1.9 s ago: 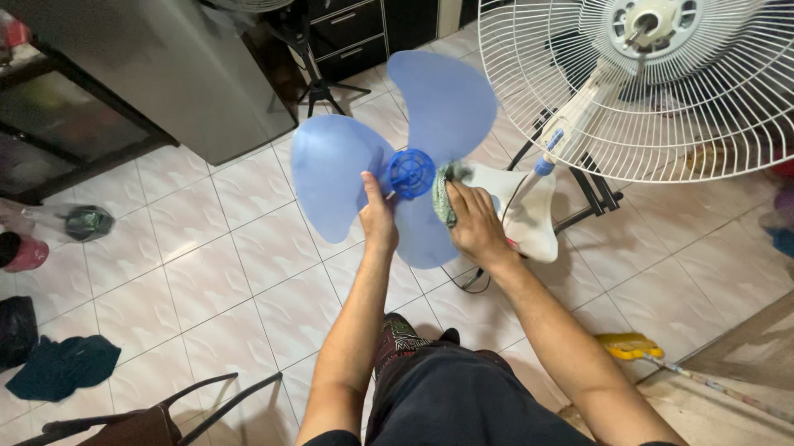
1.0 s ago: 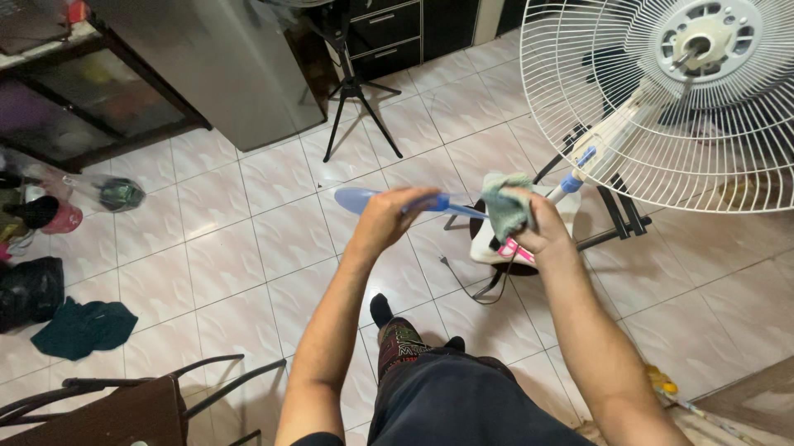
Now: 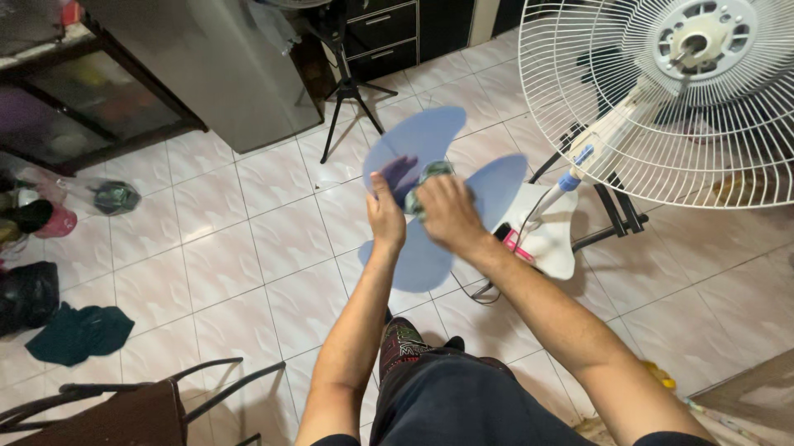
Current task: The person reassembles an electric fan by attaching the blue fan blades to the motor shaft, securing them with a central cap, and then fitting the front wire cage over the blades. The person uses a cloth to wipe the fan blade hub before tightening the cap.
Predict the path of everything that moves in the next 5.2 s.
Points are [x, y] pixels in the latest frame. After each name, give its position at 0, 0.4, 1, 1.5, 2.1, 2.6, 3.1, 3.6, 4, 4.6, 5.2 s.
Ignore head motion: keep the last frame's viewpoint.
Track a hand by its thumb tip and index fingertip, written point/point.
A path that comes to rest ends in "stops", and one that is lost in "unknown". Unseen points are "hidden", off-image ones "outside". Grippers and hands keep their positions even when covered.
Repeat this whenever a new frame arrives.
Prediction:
blue three-blade fan propeller: [434, 204] [447, 227] [440, 225] [450, 185] [435, 162] [419, 170] [387, 195] [415, 226] [424, 230] [477, 207] [503, 216]
light green cloth: [434, 186] [515, 163] [441, 202] [497, 167] [463, 214] [436, 241] [513, 260] [540, 261] [534, 245] [532, 220] [532, 220]
left hand: [369, 172]/[402, 157] [378, 177]/[409, 168] [368, 167]/[407, 158] [366, 170]/[371, 153] [354, 183]/[353, 164] [339, 189]/[339, 173] [314, 214]/[314, 198] [340, 232]/[349, 216] [347, 228]/[359, 211] [376, 202]/[397, 178] [375, 255]/[396, 206]
right hand: [424, 214]/[421, 198] [524, 149]/[516, 142] [441, 213]/[434, 200] [483, 205]/[479, 173] [447, 239]/[433, 215] [467, 263]/[443, 239] [529, 251]/[525, 242] [556, 241]/[558, 230] [552, 241]/[555, 247] [500, 283]/[495, 262] [569, 280]/[557, 256]

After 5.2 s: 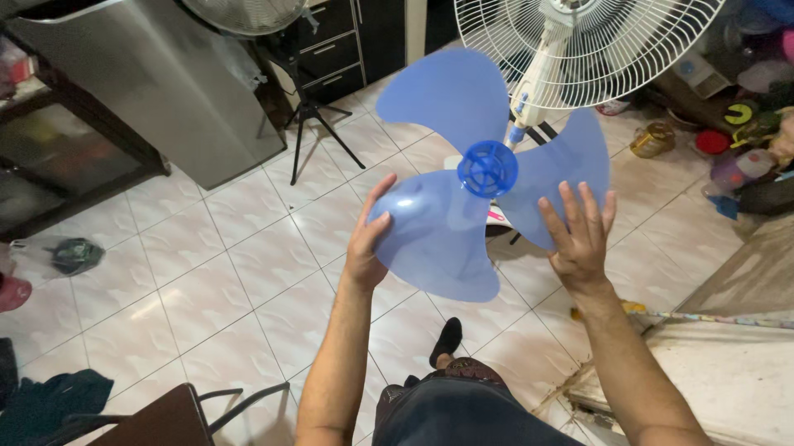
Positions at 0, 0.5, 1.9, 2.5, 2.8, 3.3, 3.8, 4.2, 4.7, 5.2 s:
blue three-blade fan propeller: [488, 170] [480, 177] [462, 60] [517, 20] [510, 25] [480, 72] [487, 52] [476, 55] [499, 34] [518, 27]
white stand fan with rear wire cage: [561, 25] [561, 25] [561, 25] [561, 25] outside [568, 9] [568, 9] [568, 9] [568, 9] [568, 30]
left hand: [386, 215]/[394, 177] [434, 214]/[396, 158] [463, 79]/[453, 33] [521, 55]/outside [506, 51]/[496, 8] [485, 92]/[479, 72] [489, 86]/[462, 54] [485, 78]/[461, 43] [506, 61]/[475, 26] [535, 36]/[494, 13]
right hand: [553, 223]/[540, 199] [551, 230]/[547, 208] [732, 63]/[776, 24] [696, 35]/outside [704, 28]/outside [616, 173]/[624, 94] [519, 148]/[528, 109] [500, 173]/[505, 119] [708, 78]/[765, 24] [706, 12]/outside

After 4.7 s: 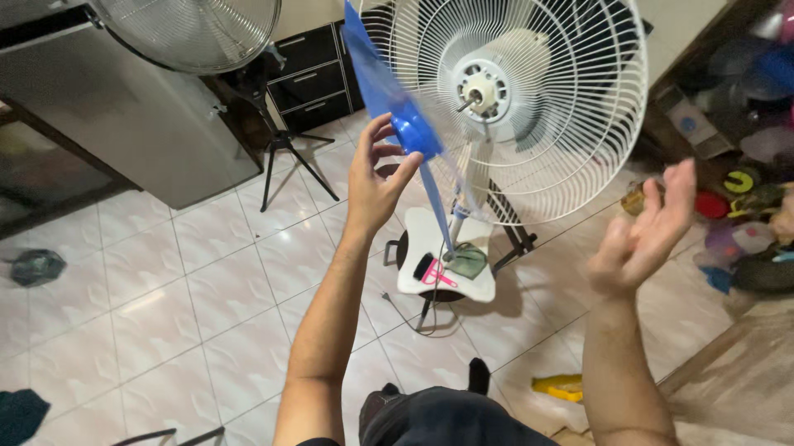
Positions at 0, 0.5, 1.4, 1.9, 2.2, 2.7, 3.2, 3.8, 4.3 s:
blue three-blade fan propeller: [414, 131] [439, 124] [446, 116] [435, 118] [434, 118] [440, 127] stops
white stand fan with rear wire cage: [484, 111] [497, 126] [490, 122] [473, 129] [468, 130] [477, 130] [509, 133] stops
left hand: [419, 161]/[390, 120] [454, 137]/[414, 106] [445, 132]/[417, 103] [446, 129]/[407, 103] [448, 129]/[408, 105] [457, 135]/[418, 113] [387, 123]/[361, 93] [337, 79]/[328, 41] [346, 84]/[336, 53]
right hand: [624, 219]/[683, 176] [619, 152]/[606, 96] [593, 177]/[601, 107] [559, 196]/[582, 111] [559, 202]/[579, 114] [568, 196]/[582, 107] [562, 231]/[601, 207] [455, 255]/[479, 223] [462, 204]/[481, 178]

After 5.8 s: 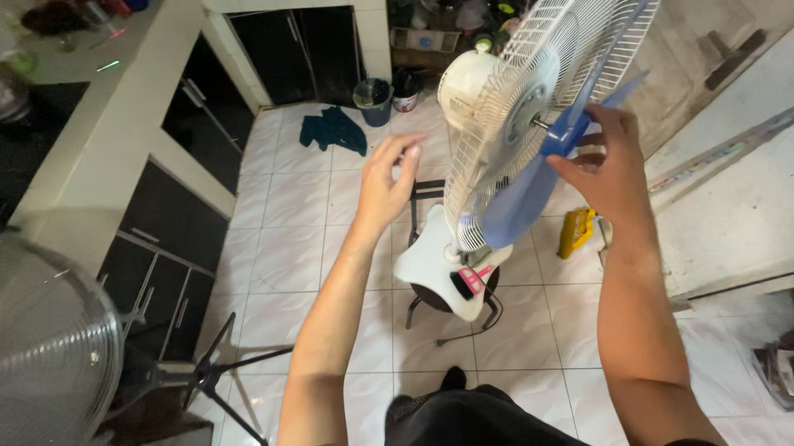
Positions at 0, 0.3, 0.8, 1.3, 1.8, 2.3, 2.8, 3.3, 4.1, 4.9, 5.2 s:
blue three-blade fan propeller: [564, 136] [554, 134] [566, 146] [562, 163] [550, 141] [554, 142] [560, 156] [618, 202] [632, 303] [609, 295] [614, 256]
white stand fan with rear wire cage: [496, 124] [496, 124] [511, 146] [508, 153] [504, 142] [500, 138] [494, 140] [484, 134] [475, 113] stops
left hand: [416, 151]/[421, 137] [451, 98]/[437, 52] [468, 95]/[466, 48] [468, 85]/[472, 54] [468, 78]/[468, 54] [470, 79]/[466, 56] [467, 77]/[477, 63] [457, 74]/[469, 58] [593, 290]/[598, 269] [573, 287]/[585, 276] [530, 273]/[530, 255]
right hand: [553, 162]/[584, 109] [555, 163]/[580, 113] [552, 183]/[573, 153] [566, 189]/[588, 165] [543, 171]/[568, 128] [548, 168]/[572, 129] [547, 164]/[563, 143] [663, 220]/[625, 183] [664, 359]/[636, 256] [621, 328]/[626, 258] [602, 279]/[620, 218]

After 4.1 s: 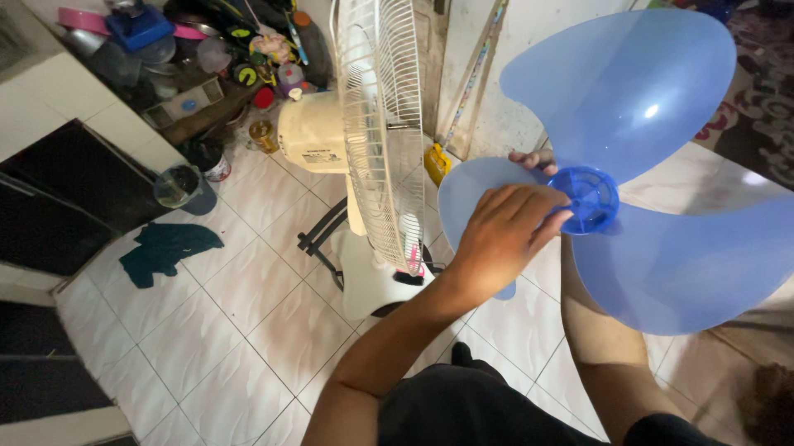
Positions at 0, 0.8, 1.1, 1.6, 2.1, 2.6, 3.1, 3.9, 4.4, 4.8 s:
blue three-blade fan propeller: [583, 201] [562, 207] [543, 178] [441, 138] [438, 130] [429, 133] [421, 125] [413, 121] [408, 122] [401, 120]
left hand: [567, 217]/[560, 201] [545, 224]/[550, 211] [516, 242]/[506, 230] [282, 163]/[256, 144] [291, 121]/[277, 100] [289, 121]/[276, 102] [291, 121]/[279, 103] [291, 128]/[280, 108] [315, 120]/[291, 98] [314, 125]/[294, 110]
right hand: [619, 217]/[548, 165] [576, 219]/[540, 170] [539, 197]/[514, 146] [448, 166]/[426, 113] [438, 135]/[427, 107] [436, 162]/[422, 108] [425, 160]/[410, 114] [413, 168]/[396, 110] [405, 158]/[397, 101] [404, 154]/[393, 95]

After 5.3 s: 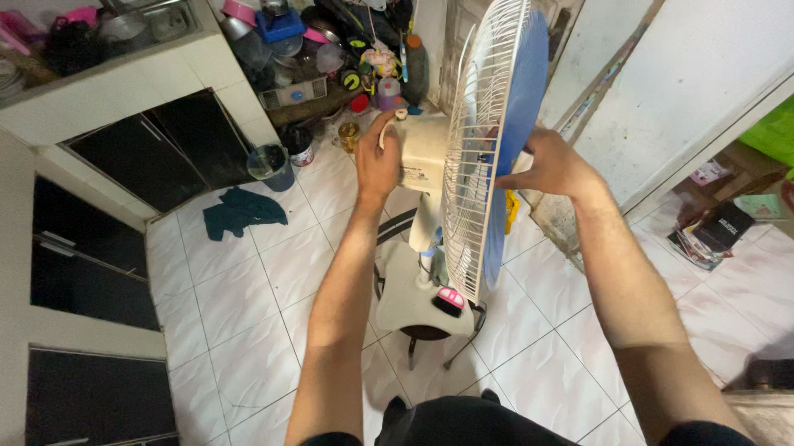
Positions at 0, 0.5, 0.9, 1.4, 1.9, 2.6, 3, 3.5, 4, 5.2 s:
blue three-blade fan propeller: [509, 151] [617, 206] [693, 242] [684, 248] [590, 182] [524, 162] [523, 164] [518, 159] [501, 155] [476, 164]
white stand fan with rear wire cage: [440, 166] [445, 158] [445, 158] [445, 158] [445, 158] [447, 164] [431, 159] [431, 158] [433, 158] [422, 157]
left hand: [391, 131]/[396, 112] [358, 122]/[351, 99] [658, 306]/[662, 289] [663, 254]/[661, 239] [564, 278]/[562, 273] [481, 257]/[437, 173] [466, 251]/[421, 167] [461, 260]/[427, 172] [468, 266]/[437, 175] [389, 111]/[396, 95]
right hand: [500, 187]/[493, 141] [616, 238]/[618, 168] [686, 271]/[663, 209] [684, 274]/[673, 207] [588, 216]/[588, 158] [531, 189]/[516, 146] [523, 189]/[522, 149] [507, 177]/[517, 134] [490, 177]/[500, 131] [474, 194]/[479, 145]

